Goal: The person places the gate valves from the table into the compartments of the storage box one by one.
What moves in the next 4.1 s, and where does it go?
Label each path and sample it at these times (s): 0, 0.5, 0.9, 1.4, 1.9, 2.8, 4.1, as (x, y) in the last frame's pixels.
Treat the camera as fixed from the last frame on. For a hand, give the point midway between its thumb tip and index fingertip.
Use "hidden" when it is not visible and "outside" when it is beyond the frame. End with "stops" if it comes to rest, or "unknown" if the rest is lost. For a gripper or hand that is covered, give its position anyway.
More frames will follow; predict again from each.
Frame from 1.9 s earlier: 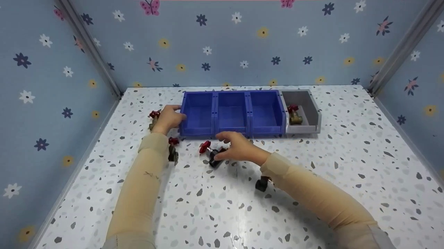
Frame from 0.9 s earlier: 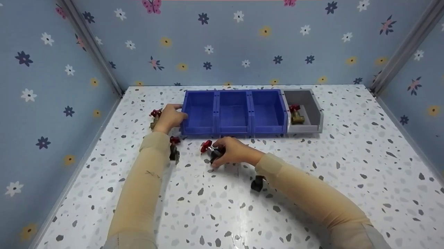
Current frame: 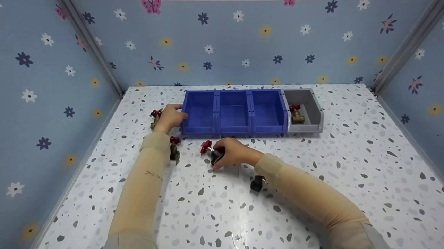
black gate valve with red handwheel: (214, 151) (214, 149) (215, 146) (218, 139) (222, 131) (234, 118) (254, 104)
right hand: (208, 158) (209, 156) (210, 151) (212, 144) (215, 136) (227, 122) (246, 107)

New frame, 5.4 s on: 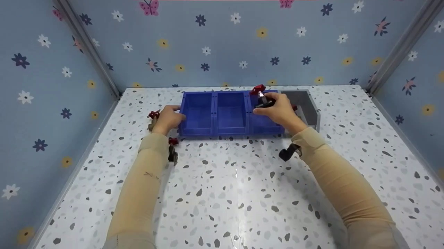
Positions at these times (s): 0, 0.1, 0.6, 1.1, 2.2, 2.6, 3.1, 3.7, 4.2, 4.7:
black gate valve with red handwheel: (262, 98) (262, 98) (263, 99) (263, 103) (260, 108) (259, 108) (259, 111) (259, 113) (260, 114) (262, 116)
right hand: (253, 101) (253, 101) (254, 101) (256, 104) (254, 109) (254, 110) (254, 111) (254, 112) (254, 112) (257, 107)

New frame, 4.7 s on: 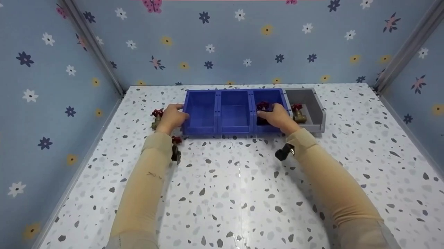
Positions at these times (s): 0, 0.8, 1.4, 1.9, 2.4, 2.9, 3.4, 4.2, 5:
left hand: (181, 107) (181, 107) (181, 107) (181, 107) (182, 108) (183, 108) (180, 105) (172, 108) (166, 120)
right hand: (261, 106) (263, 98) (270, 89) (282, 85) (295, 85) (309, 88) (316, 97) (313, 106) (314, 107)

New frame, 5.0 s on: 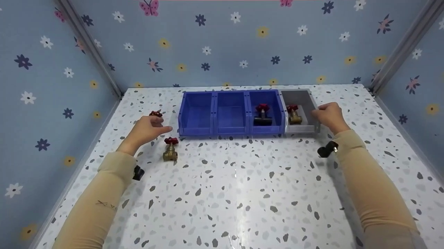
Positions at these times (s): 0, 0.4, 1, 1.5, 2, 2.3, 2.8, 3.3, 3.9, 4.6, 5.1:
brass gate valve with red handwheel: (170, 151) (170, 151) (170, 151) (170, 151) (171, 150) (171, 149) (171, 149) (168, 146) (166, 139) (166, 126) (170, 121)
left hand: (163, 121) (162, 126) (161, 136) (162, 147) (168, 151) (170, 153) (170, 152) (168, 148) (166, 141) (167, 128) (171, 124)

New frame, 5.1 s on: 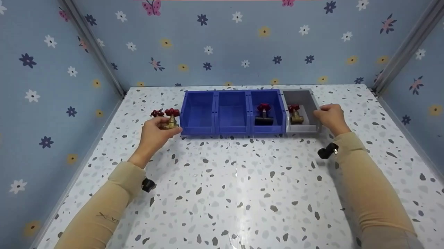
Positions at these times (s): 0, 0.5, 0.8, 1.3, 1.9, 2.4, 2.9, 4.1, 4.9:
brass gate valve with red handwheel: (171, 120) (177, 116) (182, 114) (189, 110) (195, 106) (202, 104) (210, 99) (222, 95) (229, 99)
left hand: (172, 122) (177, 119) (183, 116) (189, 112) (196, 109) (202, 105) (210, 101) (221, 97) (229, 102)

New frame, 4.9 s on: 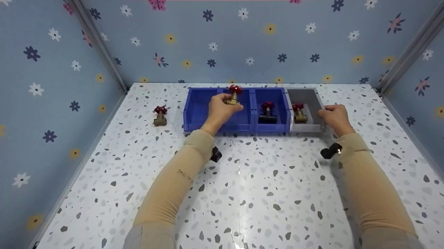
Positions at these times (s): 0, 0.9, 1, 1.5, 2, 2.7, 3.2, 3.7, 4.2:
brass gate valve with red handwheel: (234, 96) (240, 102) (240, 102) (239, 105) (241, 107) (241, 110) stops
left hand: (233, 99) (238, 102) (239, 103) (238, 105) (239, 108) (240, 113) stops

